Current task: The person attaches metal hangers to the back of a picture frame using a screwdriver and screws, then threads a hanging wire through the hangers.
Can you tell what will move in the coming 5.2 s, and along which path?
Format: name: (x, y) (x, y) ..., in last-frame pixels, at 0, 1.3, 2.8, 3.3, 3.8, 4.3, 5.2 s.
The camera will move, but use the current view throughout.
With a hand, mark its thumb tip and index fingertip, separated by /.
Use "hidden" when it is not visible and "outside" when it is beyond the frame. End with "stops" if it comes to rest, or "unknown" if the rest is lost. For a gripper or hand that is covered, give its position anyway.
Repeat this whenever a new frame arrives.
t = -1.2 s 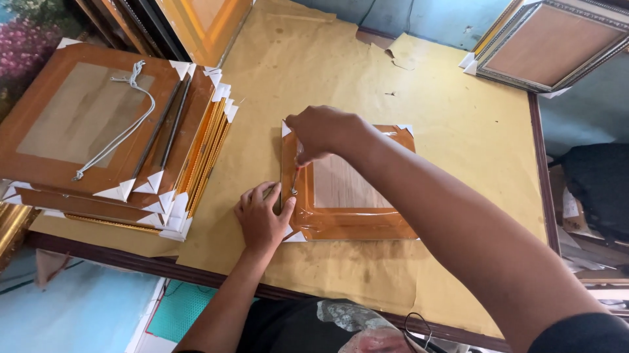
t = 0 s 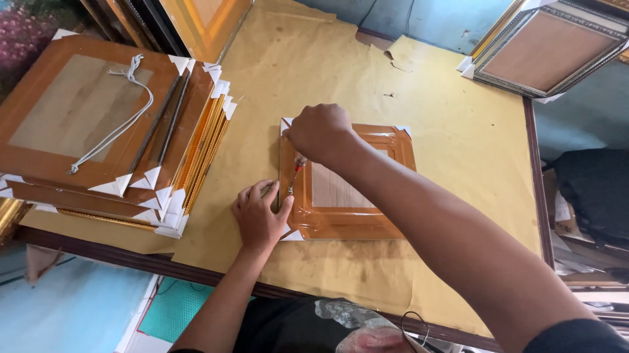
screwdriver with clear handle and red collar: (300, 162) (340, 171) (352, 194) stops
small metal hanger: (291, 190) (291, 190) (374, 215) (426, 231) (479, 267) (537, 302) (553, 308)
left hand: (290, 201)/(277, 184) (292, 199)/(283, 176) (375, 213)/(370, 219) (427, 221)/(423, 239) (476, 267)/(471, 277) (532, 299)/(525, 315) (588, 303)/(564, 320)
right hand: (298, 143)/(308, 138) (346, 179)/(350, 164) (378, 226)/(380, 215) (433, 239)/(438, 235) (489, 273)/(492, 269) (552, 308)/(548, 298) (573, 315)/(563, 304)

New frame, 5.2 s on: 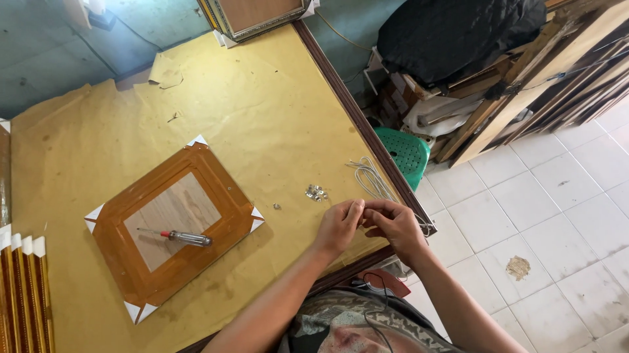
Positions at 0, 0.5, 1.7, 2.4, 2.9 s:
small metal hanger: hidden hidden hidden (355, 209) (272, 210)
left hand: (361, 199)/(360, 222) (365, 210)/(365, 209) (360, 222)/(353, 225) (334, 211)/(333, 210) (259, 216)/(264, 213)
right hand: (366, 212)/(363, 205) (362, 215)/(364, 205) (381, 205)/(387, 200) (356, 209)/(356, 206) (275, 207)/(281, 203)

